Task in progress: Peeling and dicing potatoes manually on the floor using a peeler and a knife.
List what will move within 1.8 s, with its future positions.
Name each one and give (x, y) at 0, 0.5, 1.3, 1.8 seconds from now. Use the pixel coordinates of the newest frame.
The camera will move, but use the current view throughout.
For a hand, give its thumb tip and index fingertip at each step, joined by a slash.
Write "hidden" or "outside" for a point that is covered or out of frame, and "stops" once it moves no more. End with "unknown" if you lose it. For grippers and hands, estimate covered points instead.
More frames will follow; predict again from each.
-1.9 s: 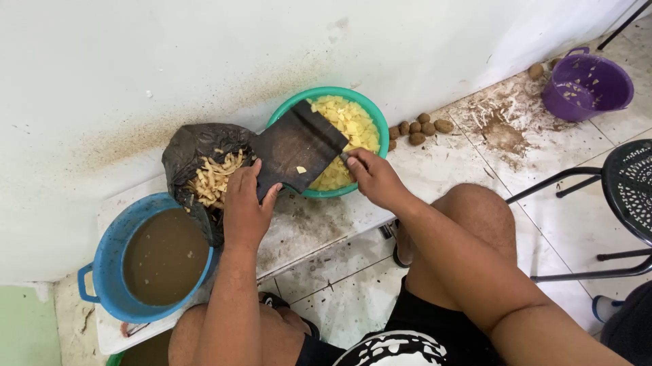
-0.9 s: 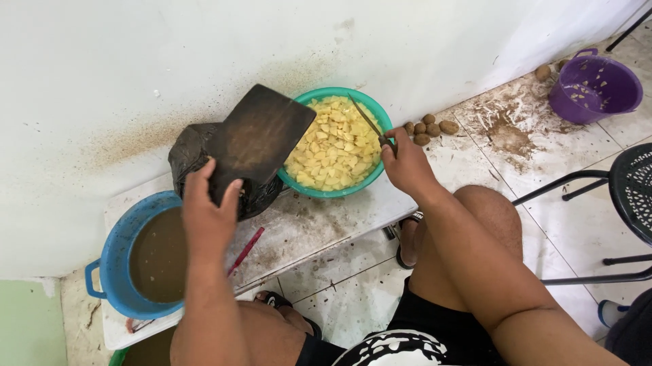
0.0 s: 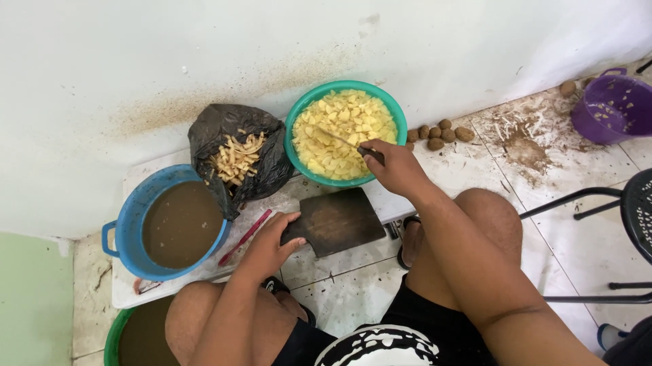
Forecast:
dark wooden cutting board: (337, 221) (330, 212) (319, 210) (323, 211)
wooden-handled knife: (352, 145) (353, 144) (362, 137) (387, 175)
left hand: (305, 238)/(300, 213) (297, 230)/(291, 208) (287, 231)/(273, 216) (292, 229)/(283, 208)
right hand: (370, 157)/(364, 146) (372, 164)/(369, 148) (379, 156)/(376, 145) (407, 188)/(398, 190)

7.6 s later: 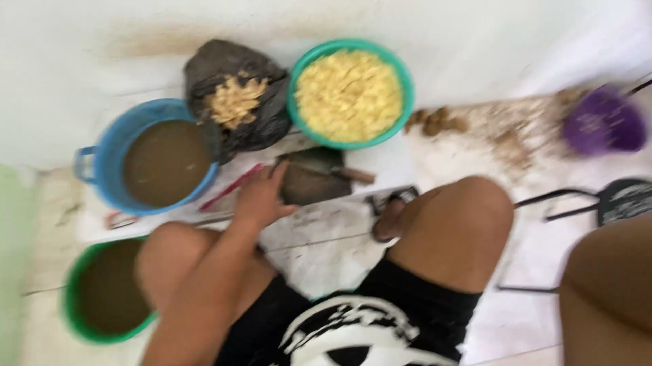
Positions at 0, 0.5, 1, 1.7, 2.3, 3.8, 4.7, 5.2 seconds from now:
pink vegetable peeler: (121, 219) (121, 219) (121, 219) (121, 219) (121, 219) (121, 219) (101, 195) (89, 181)
left hand: (296, 211)/(285, 165) (285, 201)/(276, 159) (289, 206)/(280, 164) (310, 165)/(302, 165) (351, 120)/(339, 96) (102, 142)/(103, 144) (124, 217)/(105, 220) (107, 200)/(99, 203)

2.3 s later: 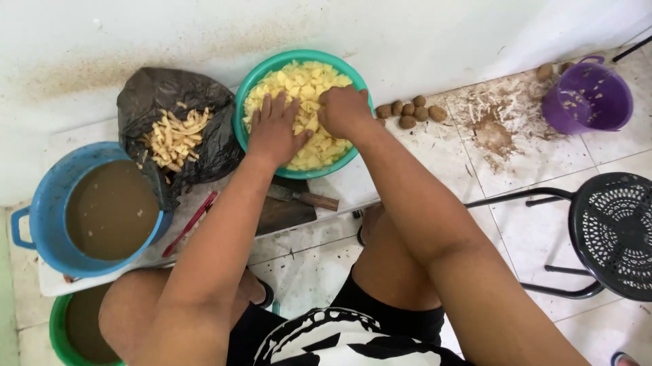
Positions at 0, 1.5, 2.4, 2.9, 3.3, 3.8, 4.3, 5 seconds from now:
pink vegetable peeler: (71, 278) (71, 278) (34, 264) (11, 255) (230, 205) (218, 214) stops
left hand: (312, 132)/(297, 102) (9, 214)/(12, 215) (87, 258)/(67, 263) (41, 268)/(29, 276) (219, 207)/(209, 194) (168, 177)/(163, 186) (160, 167)/(163, 176) (157, 160)/(127, 126)
right hand: (322, 112)/(325, 106) (317, 112)/(325, 115) (314, 124)/(320, 124) (320, 126)/(327, 127) (286, 149)/(288, 149) (232, 116)/(245, 108) (236, 97)/(236, 97) (224, 93)/(228, 97)

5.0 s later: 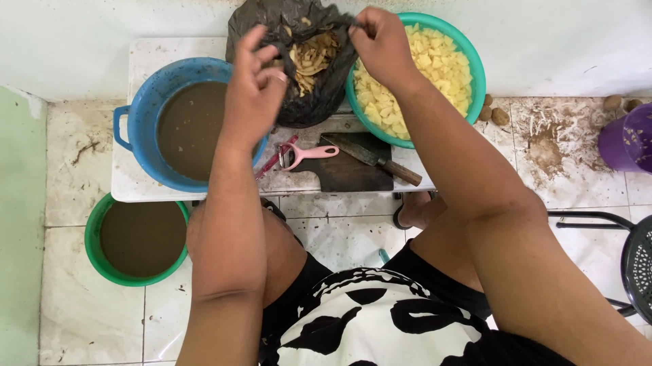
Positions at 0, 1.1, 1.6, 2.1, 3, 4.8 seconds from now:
left hand: (277, 80)/(263, 34) (253, 220)/(243, 187) (65, 251)/(102, 185) (225, 142)/(293, 87) (316, 117)/(294, 78) (360, 131)/(348, 93)
right hand: (353, 31)/(355, 36) (508, 171)/(506, 165) (490, 152)/(492, 139) (304, 246)/(280, 192) (363, 152)/(338, 92) (529, 136)/(527, 141)

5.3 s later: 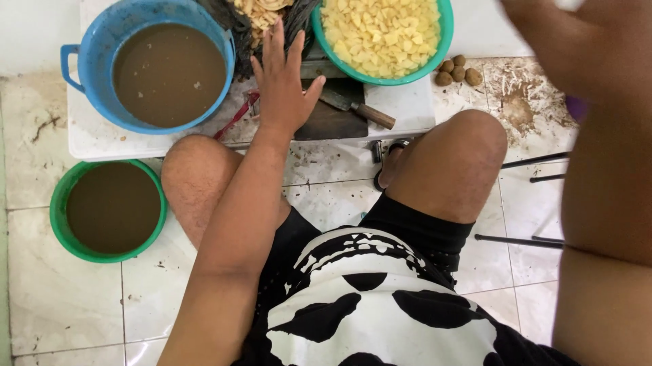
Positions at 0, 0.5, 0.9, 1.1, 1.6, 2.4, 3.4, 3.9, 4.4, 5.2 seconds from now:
unpeeled brown potato: hidden (425, 70) (425, 70) (425, 70) (425, 70) (425, 70) (425, 70) (411, 80) (405, 95) outside
left hand: (318, 77)/(302, 36) (322, 91)/(312, 47) (324, 93)/(315, 47) (312, 94)/(298, 50) (307, 98)/(292, 48) (314, 102)/(303, 51) (311, 102)/(299, 52) (280, 105)/(264, 54) (167, 116)/(164, 113) (278, 91)/(247, 44)

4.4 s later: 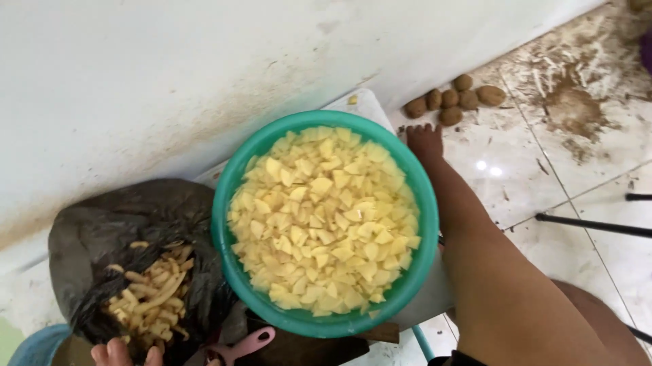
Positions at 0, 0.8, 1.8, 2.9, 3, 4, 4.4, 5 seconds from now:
unpeeled brown potato: (404, 134) (436, 74) outside outside outside outside outside outside
red toothbrush: outside outside outside outside outside outside (116, 360) outside
left hand: (152, 341)/(148, 341) outside outside outside outside outside outside outside
right hand: (409, 138)/(413, 132) (428, 54)/(468, 20) outside (256, 340)/(243, 340) (243, 349)/(241, 338) outside outside outside

